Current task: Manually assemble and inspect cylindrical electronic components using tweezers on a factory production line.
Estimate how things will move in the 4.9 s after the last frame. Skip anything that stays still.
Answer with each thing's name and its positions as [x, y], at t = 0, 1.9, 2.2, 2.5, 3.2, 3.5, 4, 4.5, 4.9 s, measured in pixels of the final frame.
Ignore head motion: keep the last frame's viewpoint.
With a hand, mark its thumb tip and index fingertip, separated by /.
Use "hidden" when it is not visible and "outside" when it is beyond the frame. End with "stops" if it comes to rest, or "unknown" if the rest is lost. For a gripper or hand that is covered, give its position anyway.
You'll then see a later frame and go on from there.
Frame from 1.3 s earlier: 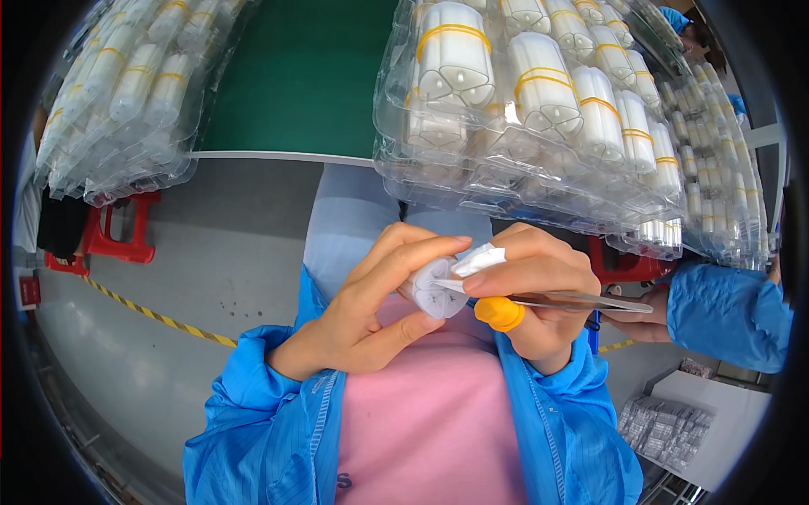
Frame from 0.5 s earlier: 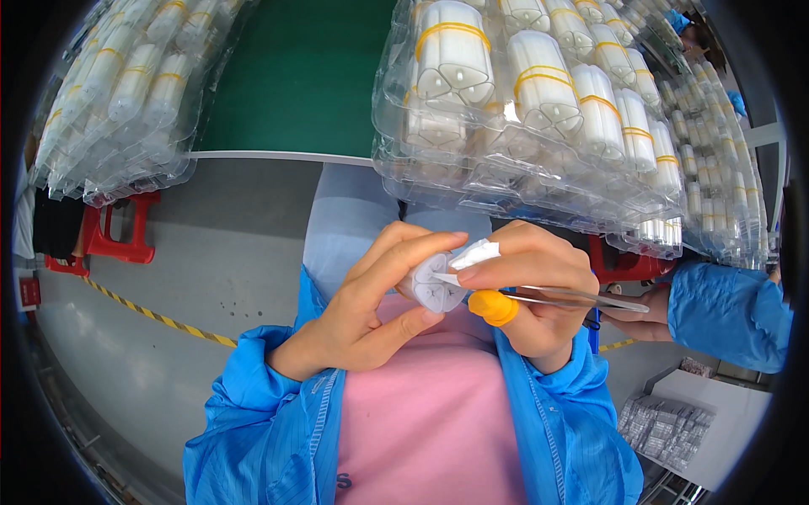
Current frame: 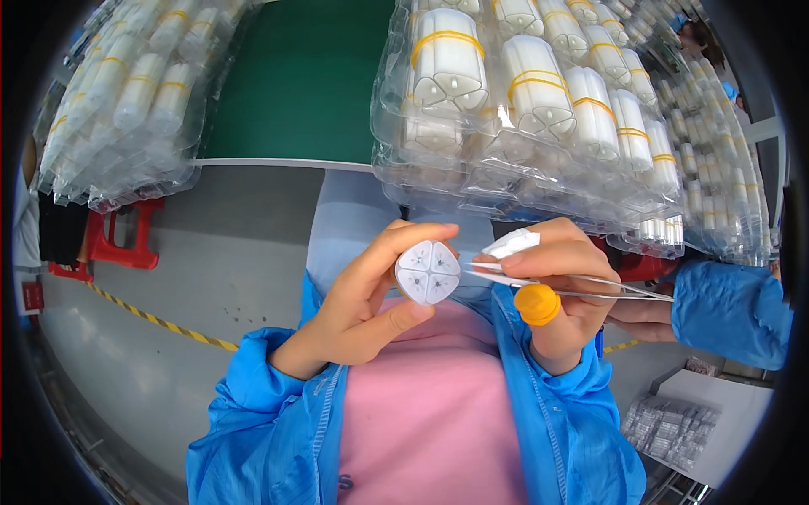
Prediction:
white cylindrical bundle with yellow band: [426, 273] [402, 117] outside outside outside outside outside hidden hidden
white cylindrical bundle with yellow band: hidden outside outside outside outside outside [265, 267] [437, 289] [445, 285]
metal tweezers with white tips: [569, 284] [676, 352] [669, 316] [665, 308] [654, 298] [663, 298] [652, 292] [569, 312] [559, 305]
left hand: [436, 314]/[453, 228] [704, 291]/outside outside outside outside outside [259, 422]/[289, 102] [467, 311]/[468, 252] [472, 312]/[477, 249]
right hand: [499, 301]/[502, 265] [642, 357]/[657, 322] [654, 305]/[641, 292] [661, 300]/[641, 288] [636, 279]/[635, 271] [649, 281]/[648, 265] [621, 287]/[622, 254] [495, 321]/[506, 283] [480, 313]/[493, 281]

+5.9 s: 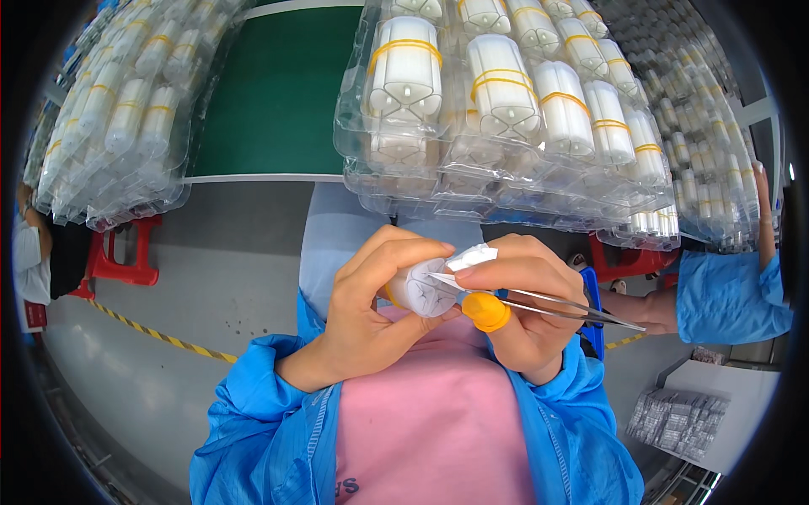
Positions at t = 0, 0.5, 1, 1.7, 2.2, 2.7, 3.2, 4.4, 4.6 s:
white cylindrical bundle with yellow band: [421, 287] [423, 286] [430, 265] [426, 274] [425, 275] [425, 273] [419, 270] [428, 284] [427, 288]
metal tweezers with white tips: [533, 302] [536, 297] [537, 297] [541, 291] [542, 291] [539, 293] [530, 294] [549, 290] [546, 292]
left hand: [454, 311]/[452, 253] [446, 302]/[451, 253] [433, 295]/[437, 238] [447, 302]/[426, 248] [443, 302]/[423, 248] [444, 301]/[422, 247] [440, 300]/[422, 245] [441, 326]/[423, 249] [441, 328]/[424, 252]
right hand: [458, 303]/[462, 272] [453, 298]/[454, 271] [460, 303]/[467, 272] [465, 295]/[472, 269] [464, 292]/[470, 272] [459, 293]/[466, 270] [451, 294]/[456, 268] [467, 282]/[473, 258] [464, 288]/[469, 263]

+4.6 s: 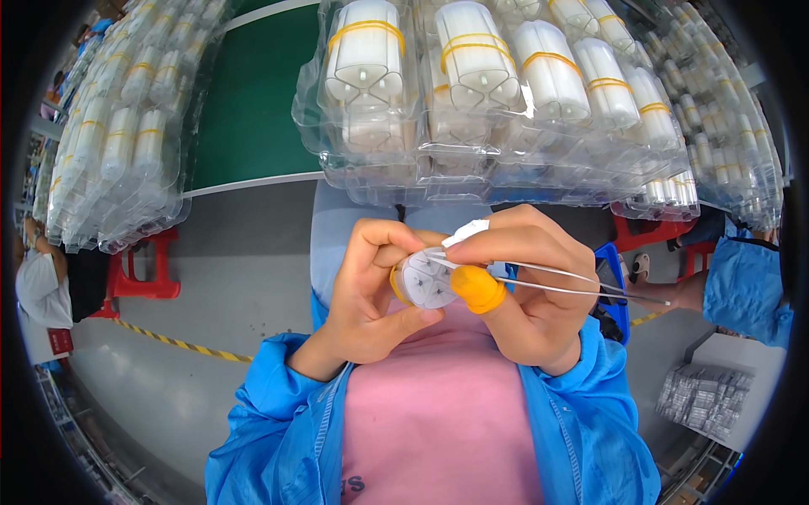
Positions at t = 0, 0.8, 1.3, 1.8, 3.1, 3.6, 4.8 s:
white cylindrical bundle with yellow band: [423, 279] [424, 273] [422, 265] [428, 275] [424, 271] [414, 255] [419, 266]
metal tweezers with white tips: [547, 278] [545, 298] [538, 289] [545, 279] [545, 274] [532, 284] [545, 272]
left hand: [442, 321]/[416, 242] [447, 303]/[418, 241] [436, 280]/[423, 244] [448, 297]/[427, 246] [445, 296]/[423, 241] [439, 279]/[414, 231] [435, 284]/[431, 231]
right hand: [457, 278]/[457, 251] [451, 307]/[458, 275] [448, 301]/[451, 270] [463, 290]/[467, 261] [457, 278]/[461, 253] [446, 273]/[446, 248] [460, 277]/[464, 247]

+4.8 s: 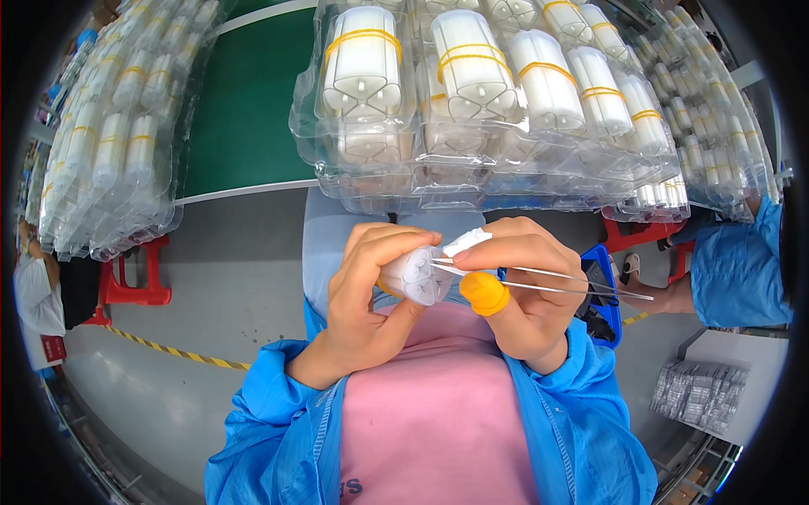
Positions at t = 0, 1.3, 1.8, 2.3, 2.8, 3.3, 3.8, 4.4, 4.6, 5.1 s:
metal tweezers with white tips: [541, 279] [534, 291] [540, 270] [533, 295] [530, 296] [533, 290] [534, 285] [534, 250] [524, 280] [517, 288]
left hand: [430, 291]/[427, 239] [424, 283]/[432, 235] [434, 290]/[427, 240] [439, 298]/[425, 235] [438, 299]/[435, 233] [438, 302]/[434, 238] [439, 299]/[435, 234] [431, 292]/[409, 240] [440, 291]/[402, 234] [426, 282]/[421, 219]
right hand: [457, 284]/[461, 256] [444, 281]/[442, 261] [455, 276]/[456, 249] [451, 297]/[454, 269] [449, 292]/[453, 267] [454, 282]/[458, 261] [453, 280]/[456, 256] [454, 267]/[455, 245] [449, 291]/[449, 262] [432, 296]/[438, 269]

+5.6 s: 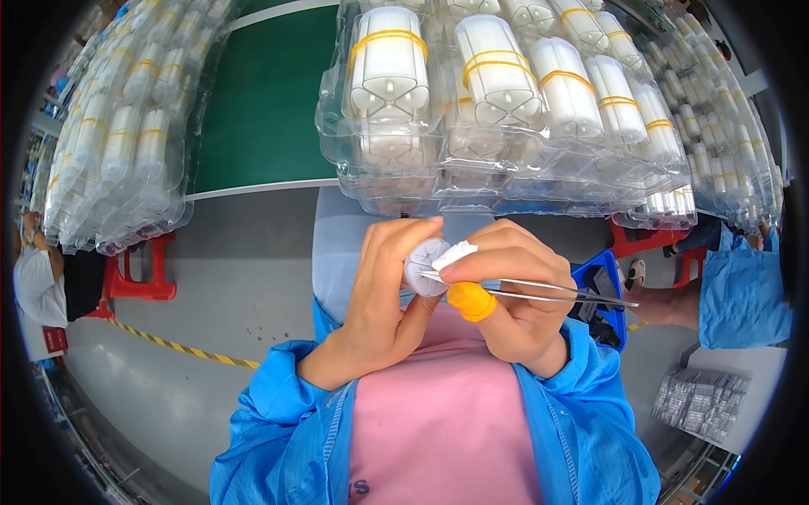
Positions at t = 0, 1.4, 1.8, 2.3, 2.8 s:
metal tweezers with white tips: [528, 289] [541, 278] [543, 280] [547, 277] [547, 289]
right hand: [445, 296]/[451, 272] [456, 281]/[458, 257] [460, 283]/[465, 258] [464, 284]/[470, 260] [462, 294]/[468, 266]

